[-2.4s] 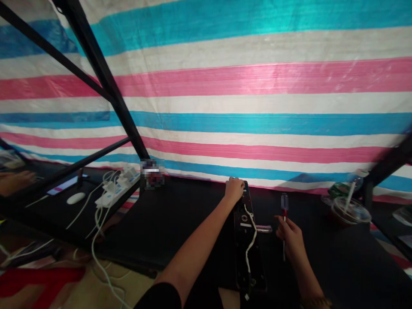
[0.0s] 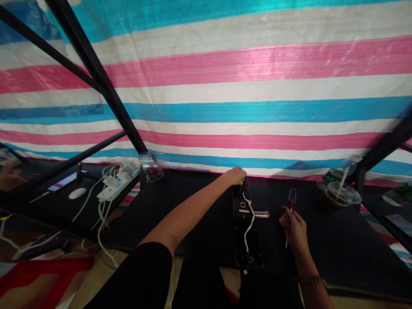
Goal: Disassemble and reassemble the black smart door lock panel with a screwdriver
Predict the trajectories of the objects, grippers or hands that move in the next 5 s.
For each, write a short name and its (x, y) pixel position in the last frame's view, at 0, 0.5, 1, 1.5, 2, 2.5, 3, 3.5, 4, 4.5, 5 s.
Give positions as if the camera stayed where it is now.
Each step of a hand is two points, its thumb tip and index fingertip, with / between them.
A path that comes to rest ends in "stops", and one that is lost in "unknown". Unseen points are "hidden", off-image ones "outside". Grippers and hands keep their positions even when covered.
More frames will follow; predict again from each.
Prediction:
screwdriver with blue and red handle: (291, 210) (290, 204) (288, 207) (293, 208) (292, 208) (277, 198) (278, 194) (278, 194) (278, 194) hidden hidden
black lock back plate: (247, 223) (247, 223) (247, 223) (247, 223) (247, 223) (247, 223) (248, 215) (248, 209) (296, 205) (288, 225) (282, 217)
right hand: (285, 208)/(283, 208) (285, 208)/(284, 208) (285, 207)/(283, 208) (286, 207)/(284, 208) (286, 207)/(282, 208) (273, 201)/(273, 207) (251, 191)/(250, 184) (244, 186)/(240, 187) (301, 232)/(285, 221) (277, 190)/(272, 193) (274, 190)/(269, 188)

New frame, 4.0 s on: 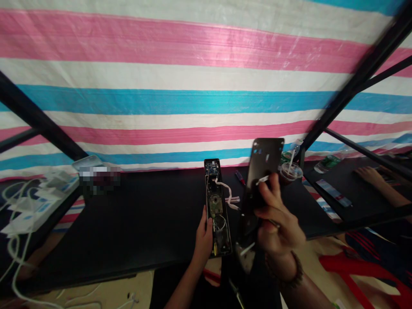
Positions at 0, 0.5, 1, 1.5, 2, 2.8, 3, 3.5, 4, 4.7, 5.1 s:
black lock back plate: (257, 199) (254, 210) (249, 202) stops
brass-colored metal bracket: (216, 203) (216, 203) (218, 205) (217, 206) (193, 226) (185, 234) stops
right hand: (263, 223)/(250, 214) (244, 180)/(240, 182) (242, 178)/(238, 177) (246, 187)/(243, 182) (217, 203)/(214, 199) (188, 213)/(187, 213) (208, 187)/(207, 189) (212, 191)/(208, 191) (205, 183)/(203, 186) (261, 224)/(256, 220) (265, 232)/(260, 230)

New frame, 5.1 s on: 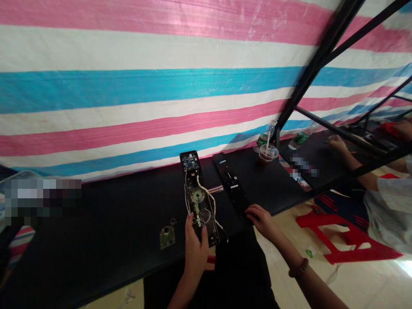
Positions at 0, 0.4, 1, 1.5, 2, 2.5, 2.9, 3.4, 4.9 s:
black lock back plate: (233, 186) (234, 187) (236, 187) (239, 187) (243, 193) stops
thick white connector cable: (213, 203) (213, 203) (213, 203) (213, 203) (213, 203) (214, 201) (212, 199) (206, 193) (233, 201)
left hand: (202, 227)/(192, 214) (200, 225)/(191, 214) (199, 226)/(190, 215) (199, 226)/(190, 215) (196, 219)/(188, 210) (197, 221)/(189, 212) stops
right hand: (249, 215)/(245, 214) (248, 212)/(245, 213) (249, 214)/(248, 210) (249, 212)/(249, 212) (195, 176)/(196, 167) (199, 171)/(196, 170) (198, 170)/(194, 172) (199, 162)/(193, 161) (216, 195)/(214, 189)

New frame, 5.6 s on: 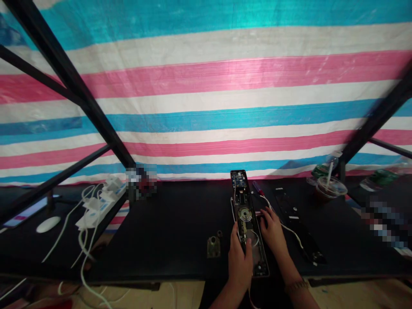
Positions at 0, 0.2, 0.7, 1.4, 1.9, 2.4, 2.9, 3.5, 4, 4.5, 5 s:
left hand: (244, 239)/(236, 224) (244, 238)/(237, 223) (244, 239)/(235, 223) (243, 238)/(237, 222) (241, 238)/(235, 224) (242, 238)/(244, 228) (243, 239)/(246, 235) (242, 237)/(239, 230) (243, 238)/(236, 226) stops
right hand: (262, 218)/(259, 210) (262, 218)/(259, 210) (263, 219)/(260, 211) (263, 220)/(260, 212) (263, 220)/(260, 212) (261, 216)/(259, 204) (243, 197)/(238, 191) (235, 184)/(232, 184) (234, 186)/(233, 187) stops

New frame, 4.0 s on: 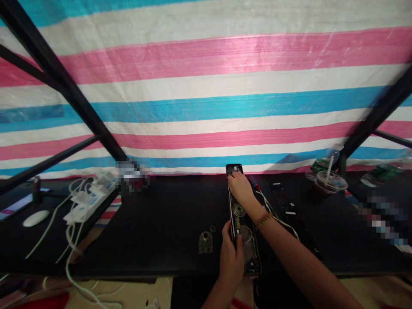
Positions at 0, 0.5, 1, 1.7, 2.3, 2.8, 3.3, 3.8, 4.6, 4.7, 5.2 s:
right hand: (230, 181)/(228, 182) (230, 182)/(228, 183) (230, 181)/(229, 184) (232, 180)/(230, 182) (231, 180)/(229, 182) (232, 180)/(230, 181) (231, 180)/(228, 181) (233, 179)/(229, 180) (236, 196)/(233, 196) stops

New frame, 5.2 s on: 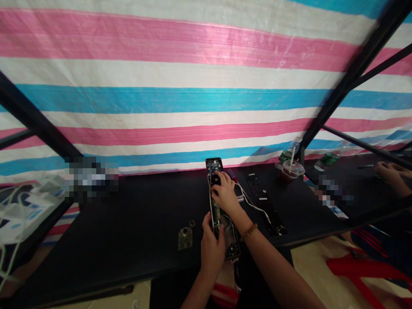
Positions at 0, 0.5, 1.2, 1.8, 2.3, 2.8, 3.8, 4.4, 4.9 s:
brass-colored metal bracket: (185, 239) (185, 239) (185, 239) (185, 239) (185, 239) (185, 239) (185, 239) (193, 230) (200, 222)
small metal ring: (192, 224) (192, 224) (192, 224) (192, 224) (192, 224) (192, 223) (222, 201) hidden hidden
left hand: (219, 224)/(211, 214) (221, 225)/(211, 213) (222, 228)/(211, 215) (222, 228)/(211, 215) (222, 227)/(210, 214) (198, 225)/(196, 218) (223, 200)/(222, 198) (195, 220)/(193, 211) (198, 217)/(197, 213)
right hand: (214, 191)/(212, 193) (214, 191)/(213, 192) (214, 192)/(211, 193) (214, 193)/(212, 194) (214, 192)/(212, 192) (239, 201)/(236, 198) (238, 215)/(234, 214) (238, 215)/(234, 214) (239, 184)/(235, 183)

